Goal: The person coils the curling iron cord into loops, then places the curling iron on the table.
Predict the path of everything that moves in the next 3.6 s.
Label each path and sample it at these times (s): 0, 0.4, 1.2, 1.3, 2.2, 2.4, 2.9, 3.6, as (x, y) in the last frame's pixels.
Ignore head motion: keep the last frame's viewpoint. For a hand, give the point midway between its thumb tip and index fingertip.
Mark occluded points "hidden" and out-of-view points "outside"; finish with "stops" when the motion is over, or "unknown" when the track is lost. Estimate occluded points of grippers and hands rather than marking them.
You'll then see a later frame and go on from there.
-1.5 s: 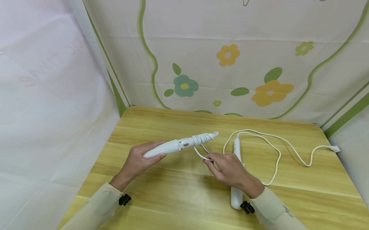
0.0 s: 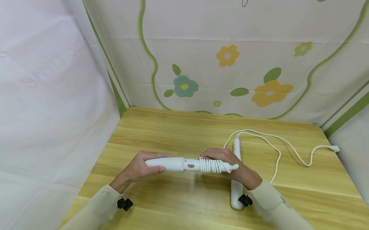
white curling iron with cord: (186, 165) (186, 160) (178, 146) (179, 149) (183, 174) (184, 173) (184, 161) (181, 148)
left hand: (167, 165) (166, 161) (162, 153) (163, 155) (165, 173) (164, 171) (164, 163) (163, 154)

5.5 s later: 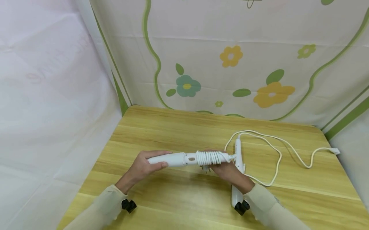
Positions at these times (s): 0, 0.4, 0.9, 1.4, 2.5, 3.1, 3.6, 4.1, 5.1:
white curling iron with cord: (188, 159) (190, 148) (193, 140) (190, 138) (189, 144) (188, 146) stops
left hand: (168, 160) (172, 152) (177, 148) (177, 146) (177, 154) (176, 158) (176, 152) (186, 158) (211, 173)

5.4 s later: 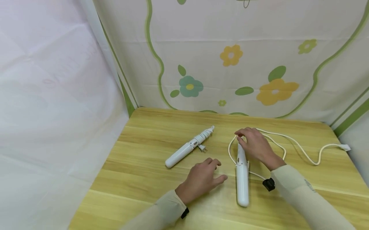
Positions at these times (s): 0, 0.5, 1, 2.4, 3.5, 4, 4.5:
white curling iron with cord: (242, 170) (242, 170) (243, 169) (237, 166) (216, 154) (204, 148) (190, 141)
left hand: (224, 173) (238, 177) (246, 178) (230, 178) (203, 160) (190, 154) (176, 147)
right hand: (237, 137) (243, 137) (243, 138) (253, 144) (246, 150) (240, 150) (239, 149)

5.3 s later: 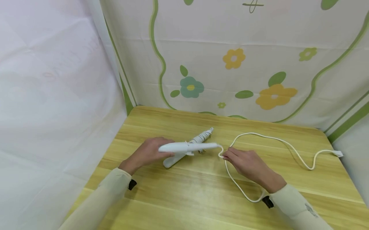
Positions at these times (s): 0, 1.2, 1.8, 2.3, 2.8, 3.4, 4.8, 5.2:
white curling iron with cord: (189, 148) (192, 146) (188, 165) (190, 165) (191, 152) (187, 160) (185, 151) (183, 158)
left hand: (173, 151) (175, 151) (171, 165) (172, 165) (174, 156) (171, 161) (170, 157) (166, 162)
right hand: (226, 160) (224, 161) (219, 162) (215, 160) (216, 165) (220, 168) (218, 166) (219, 169)

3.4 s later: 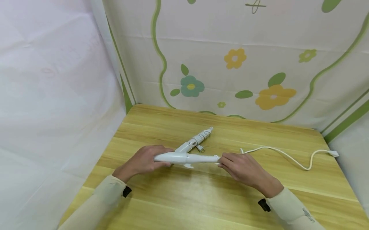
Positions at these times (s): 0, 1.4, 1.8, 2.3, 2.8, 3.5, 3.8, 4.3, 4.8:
white curling iron with cord: (188, 158) (186, 150) (184, 157) (184, 173) (186, 166) (183, 150) (181, 152) (181, 170) (184, 179)
left hand: (172, 160) (171, 155) (167, 161) (166, 172) (168, 168) (165, 157) (163, 158) (164, 170) (167, 177)
right hand: (220, 167) (218, 165) (220, 168) (214, 169) (212, 169) (213, 170) (215, 169) (215, 165) (211, 166)

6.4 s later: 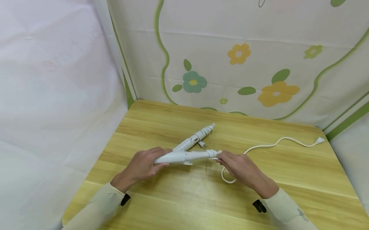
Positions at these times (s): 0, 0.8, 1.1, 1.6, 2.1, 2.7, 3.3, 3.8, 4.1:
white curling iron with cord: (187, 157) (192, 160) (195, 156) (188, 149) (186, 157) (188, 172) (190, 156) (184, 147) (186, 160)
left hand: (170, 160) (174, 163) (177, 159) (172, 154) (169, 161) (169, 170) (171, 159) (166, 155) (169, 164)

